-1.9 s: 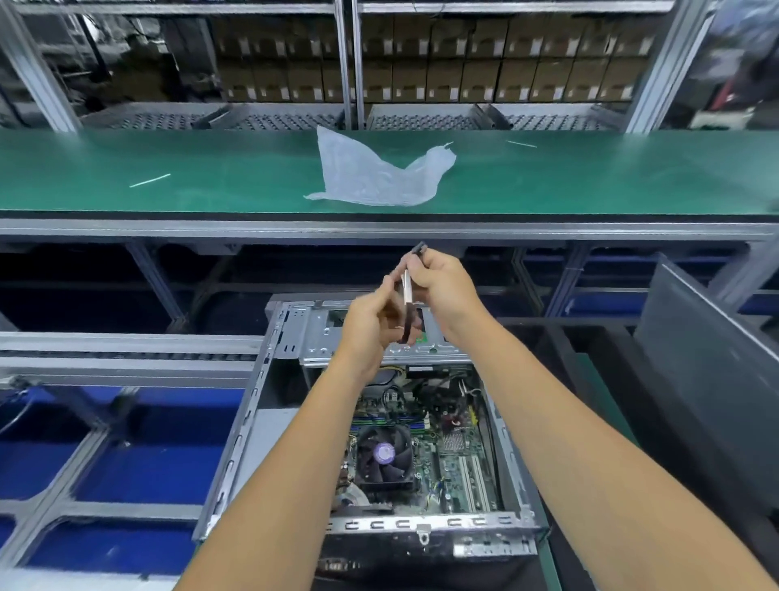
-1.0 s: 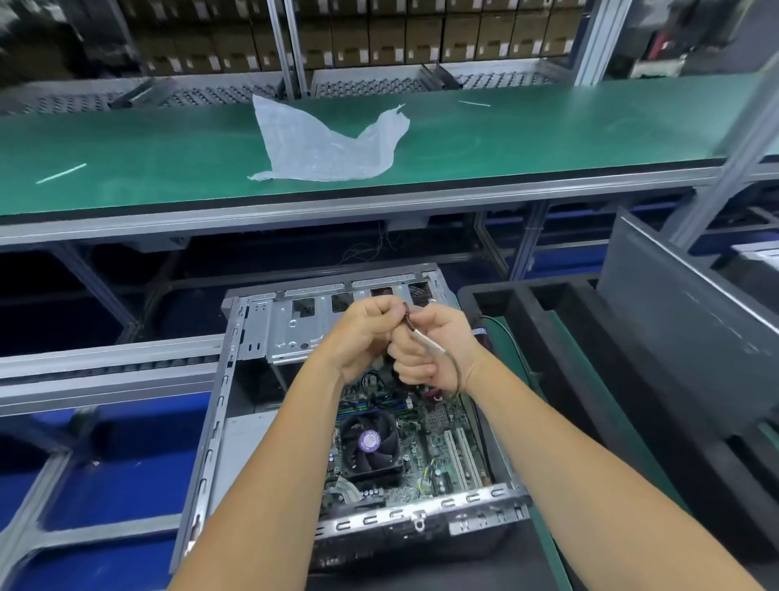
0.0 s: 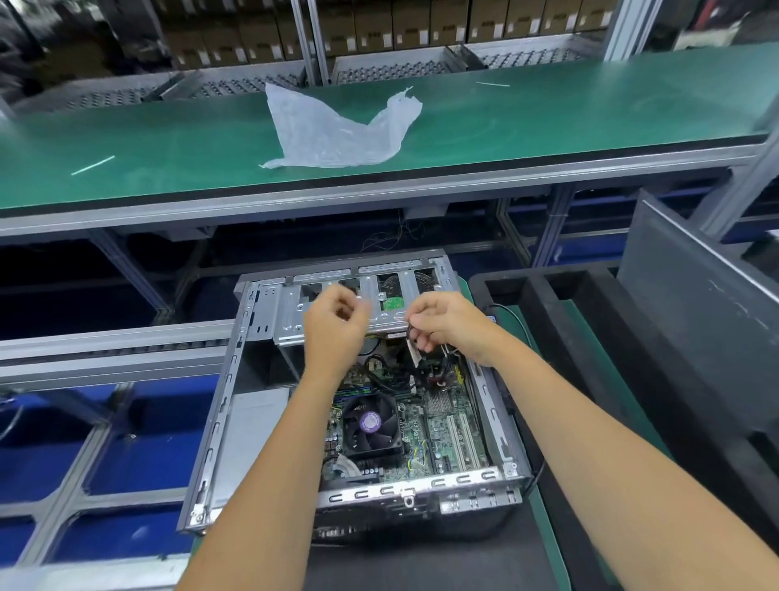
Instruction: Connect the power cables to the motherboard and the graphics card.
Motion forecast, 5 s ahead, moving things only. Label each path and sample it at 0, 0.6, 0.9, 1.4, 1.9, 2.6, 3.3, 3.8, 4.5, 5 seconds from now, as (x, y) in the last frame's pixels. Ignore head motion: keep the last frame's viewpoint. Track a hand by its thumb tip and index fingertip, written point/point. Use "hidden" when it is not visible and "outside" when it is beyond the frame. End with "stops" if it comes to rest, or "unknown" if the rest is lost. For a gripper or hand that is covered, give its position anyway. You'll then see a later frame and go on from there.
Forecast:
black SATA cable with white label: (417, 358) (457, 365) (456, 354) (454, 377) (432, 369) (438, 405) (446, 409) (448, 406) (456, 396) (454, 397)
left hand: (365, 302)/(358, 311) (400, 336)/(408, 324) (392, 336)/(378, 367) (399, 348)/(403, 347) (402, 327)/(402, 315) (414, 342)/(417, 354) (415, 348)/(421, 364) (429, 342)/(436, 347) (434, 331)/(435, 346) (431, 334)/(436, 342)
right hand: (410, 320)/(407, 322) (423, 300)/(424, 316) (436, 288)/(432, 300) (421, 300)/(425, 313) (403, 327)/(404, 326) (453, 291)/(443, 304) (445, 295)/(439, 311) stops

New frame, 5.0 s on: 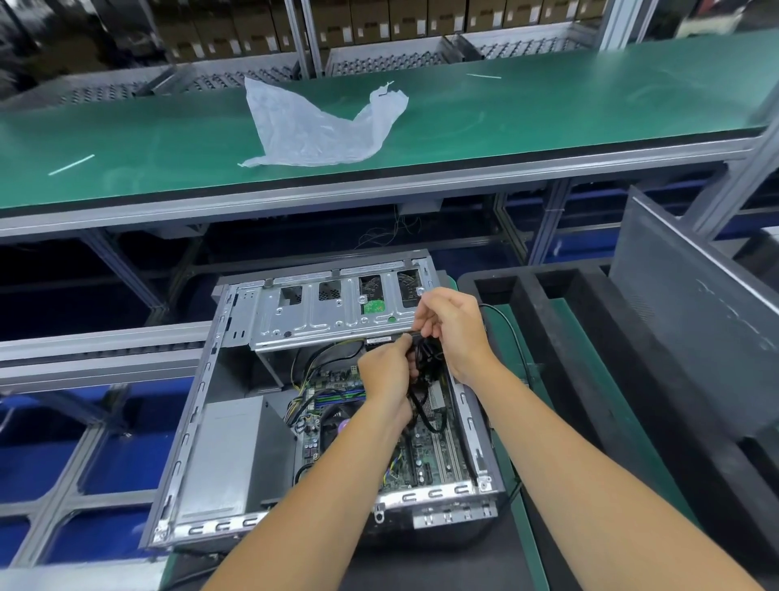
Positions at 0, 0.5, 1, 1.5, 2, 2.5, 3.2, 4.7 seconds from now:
black SATA cable with white label: (431, 405) (433, 397) (433, 404) (432, 408) (439, 408) (411, 417) (394, 400) (393, 396)
left hand: (410, 339)/(414, 348) (405, 340)/(410, 354) (410, 339)/(416, 351) (406, 344)/(405, 348) (432, 386)/(412, 393) (414, 401)/(414, 416) (400, 412)/(394, 435) (387, 388)/(403, 387)

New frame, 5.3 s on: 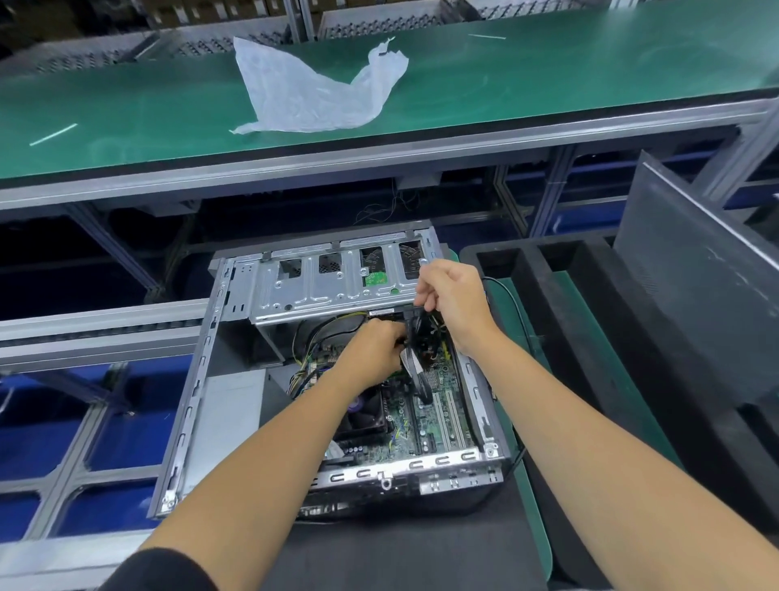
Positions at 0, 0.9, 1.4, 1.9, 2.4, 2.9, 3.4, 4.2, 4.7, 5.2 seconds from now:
left hand: (392, 343)/(395, 348) (399, 359)/(399, 362) (421, 360)/(431, 367) (410, 357)/(412, 361) (411, 353)/(410, 359) (411, 350)/(407, 355) (413, 354)/(410, 356) (412, 354)/(408, 354) (414, 350)/(411, 354) (413, 343)/(407, 349)

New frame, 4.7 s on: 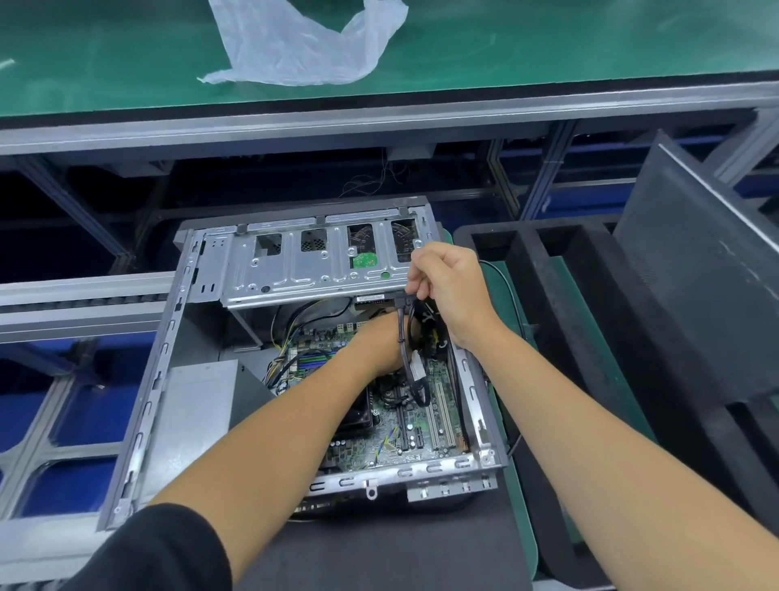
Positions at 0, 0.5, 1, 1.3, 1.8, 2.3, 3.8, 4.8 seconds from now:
bundle of power supply wires: (310, 314) (310, 314) (310, 314) (310, 314) (310, 314) (310, 314) (334, 306) (343, 314)
left hand: (403, 339)/(401, 344) (403, 331)/(397, 338) (401, 343)/(397, 345) (403, 338)/(399, 344) (403, 343)/(400, 348) (401, 338)/(400, 341) (335, 309)/(327, 321) (346, 313)/(336, 327)

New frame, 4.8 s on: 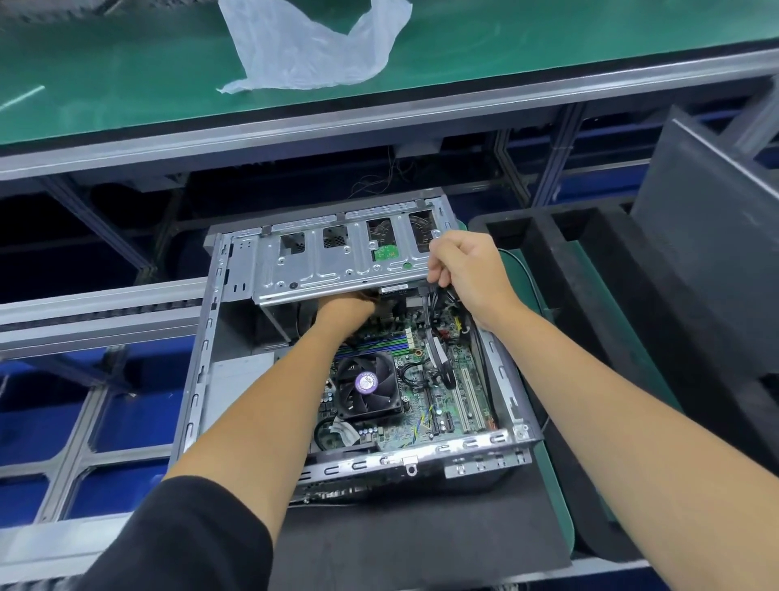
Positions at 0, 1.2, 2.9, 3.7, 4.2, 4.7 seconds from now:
bundle of power supply wires: (368, 306) (381, 324) (373, 309) (390, 318) (387, 319) (366, 309)
left hand: (369, 305)/(361, 319) (388, 319)/(374, 319) (371, 308)/(360, 307) (393, 309)/(381, 312) (391, 314)/(372, 319) (363, 313)/(354, 305)

